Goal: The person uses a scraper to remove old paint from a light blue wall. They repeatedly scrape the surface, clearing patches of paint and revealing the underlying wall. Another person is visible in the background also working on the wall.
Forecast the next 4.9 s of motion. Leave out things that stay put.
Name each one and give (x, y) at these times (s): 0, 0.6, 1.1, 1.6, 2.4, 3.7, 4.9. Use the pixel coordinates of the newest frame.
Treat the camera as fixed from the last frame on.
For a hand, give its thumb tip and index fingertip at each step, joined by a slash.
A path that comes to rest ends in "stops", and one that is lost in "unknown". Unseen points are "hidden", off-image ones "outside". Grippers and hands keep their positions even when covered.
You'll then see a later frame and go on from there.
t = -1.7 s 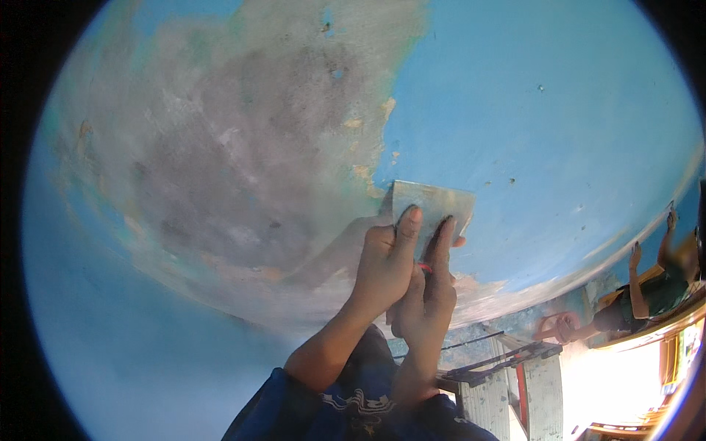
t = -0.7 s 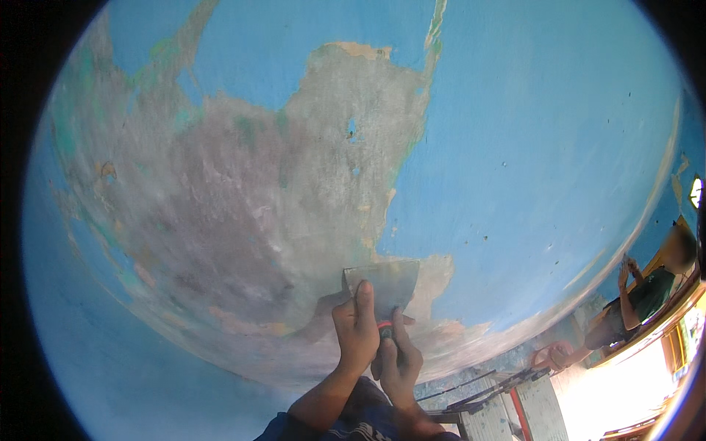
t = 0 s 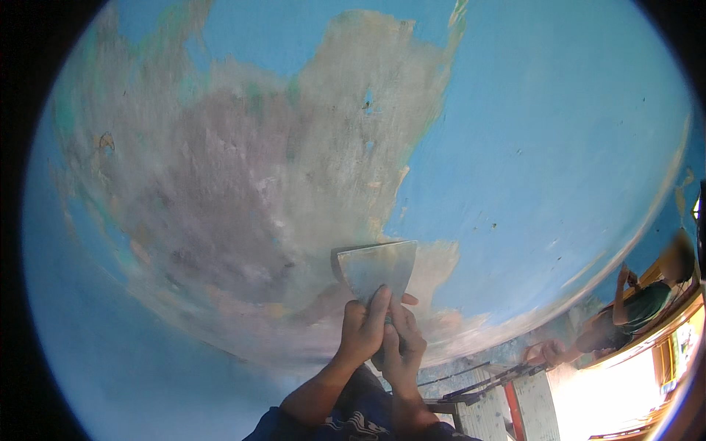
metal paint scraper with black and red handle: (378, 280) (382, 279) (373, 284) (369, 283) (372, 279) (366, 271) (367, 259)
left hand: (385, 290)/(407, 301) (387, 286)/(407, 301) (379, 290)/(400, 307) (379, 291)/(399, 307) (380, 288)/(400, 307) (378, 283)/(395, 298) (379, 270)/(397, 291)

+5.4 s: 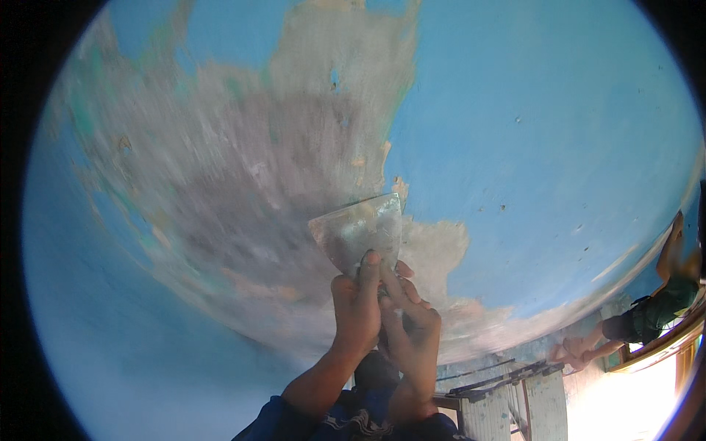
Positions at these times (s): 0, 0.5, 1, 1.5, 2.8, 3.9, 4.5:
metal paint scraper with black and red handle: (365, 241) (368, 227) (367, 200) (361, 206) (353, 202) (358, 162) (364, 204)
left hand: (375, 243)/(401, 266) (374, 232)/(405, 252) (374, 212)/(407, 236) (373, 213)/(404, 235) (359, 199)/(385, 220) (355, 173)/(387, 195) (358, 193)/(387, 210)
right hand: (387, 295)/(385, 263) (389, 285)/(385, 249) (388, 274)/(384, 238) (384, 271)/(381, 236) (380, 264)/(381, 222) (381, 246)/(380, 201) (388, 263)/(387, 219)

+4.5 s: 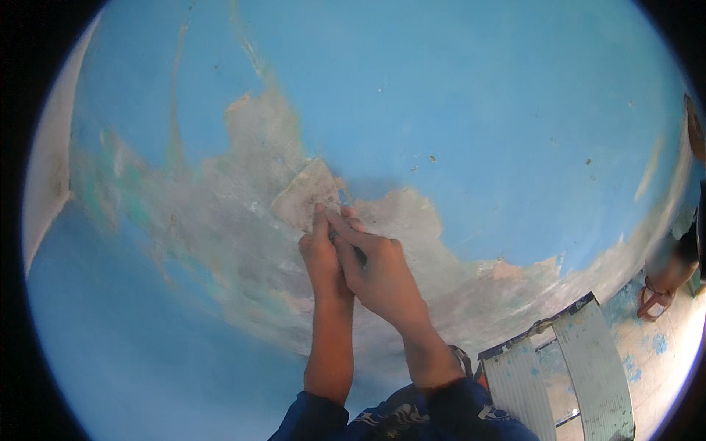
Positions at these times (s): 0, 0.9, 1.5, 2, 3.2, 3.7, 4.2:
metal paint scraper with black and red handle: (313, 202) (293, 165) (299, 282) (365, 311) (381, 242) (377, 240) (379, 228)
left hand: (312, 197)/(342, 202) (299, 173)/(332, 178) (305, 291)/(324, 288) (362, 317)/(377, 314) (372, 252)/(408, 266) (374, 248)/(407, 263) (376, 244)/(410, 260)
right hand: (339, 235)/(328, 205) (328, 210)/(318, 184) (319, 316)/(314, 280) (381, 332)/(385, 299) (394, 276)/(390, 250) (387, 272)/(387, 247) (389, 264)/(384, 238)

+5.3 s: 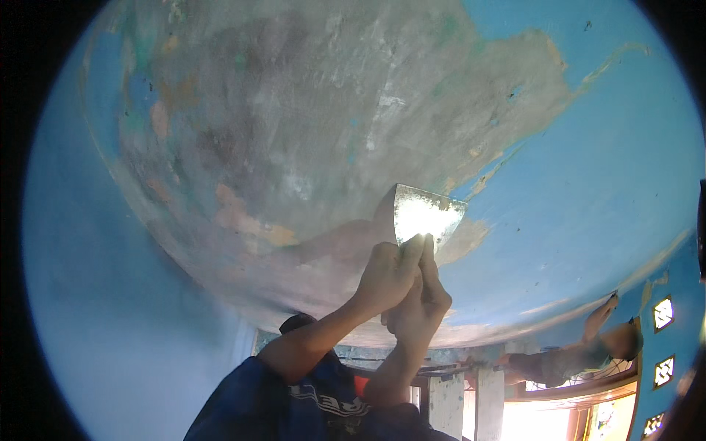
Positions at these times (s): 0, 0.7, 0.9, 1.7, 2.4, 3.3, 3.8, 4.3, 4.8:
metal paint scraper with black and red handle: (425, 226) (426, 220) (427, 219) (440, 198) (426, 192) (431, 186) (436, 179) stops
left hand: (419, 241)/(417, 271) (424, 237)/(422, 265) (427, 234)/(419, 268) (435, 218)/(429, 248) (429, 204)/(414, 256) (432, 201)/(417, 252) (436, 197)/(425, 242) (434, 192)/(430, 235) (435, 189)/(430, 232)
right hand: (416, 268)/(424, 241) (419, 264)/(428, 236) (421, 261)/(431, 233) (428, 251)/(437, 221) (421, 242)/(431, 209) (427, 237)/(434, 206) (431, 232)/(435, 202) stops

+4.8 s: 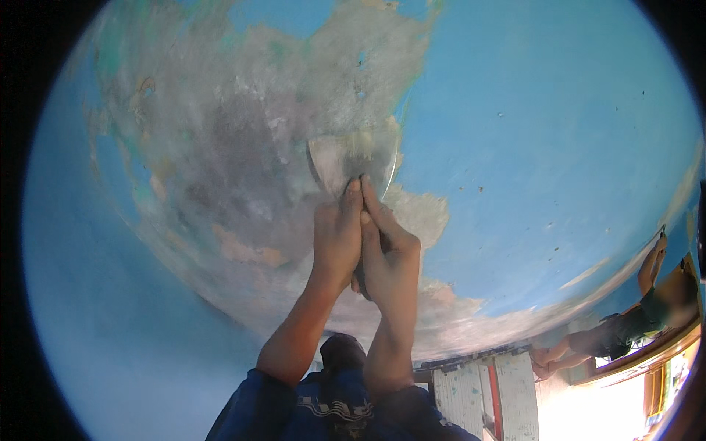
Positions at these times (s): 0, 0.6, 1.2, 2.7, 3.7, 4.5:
metal paint scraper with black and red handle: (357, 170) (360, 161) (361, 151) (362, 149) (373, 130) (242, 321)
left hand: (356, 176)/(376, 219) (363, 171)/(380, 219) (363, 165)/(374, 219) (361, 158)/(372, 211) (371, 136)/(382, 194) (247, 326)/(269, 331)
right hand: (367, 213)/(367, 184) (371, 209)/(370, 176) (372, 200)/(371, 167) (376, 194)/(376, 159) (388, 175)/(386, 142) (259, 343)/(248, 323)

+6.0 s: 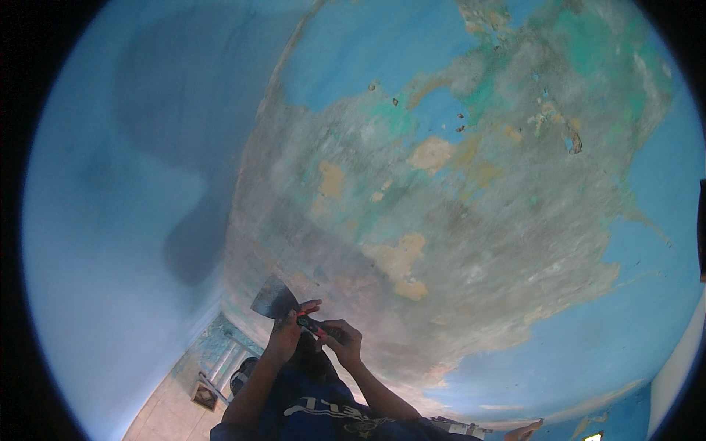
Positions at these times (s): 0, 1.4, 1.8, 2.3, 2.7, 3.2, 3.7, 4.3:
metal paint scraper with black and red handle: (287, 308) (541, 134) (508, 124) (502, 111) (556, 142) (549, 134) (554, 125) (512, 111)
left hand: (293, 311)/(313, 302) (375, 30)/outside (357, 48)/(386, 19) stops
right hand: (321, 336)/(322, 325) (596, 97)/(605, 109) (585, 104)/(583, 104) (590, 95)/(593, 101) (612, 123)/(622, 117) (607, 123)/(605, 119) (600, 103)/(613, 114) (558, 84)/(569, 84)

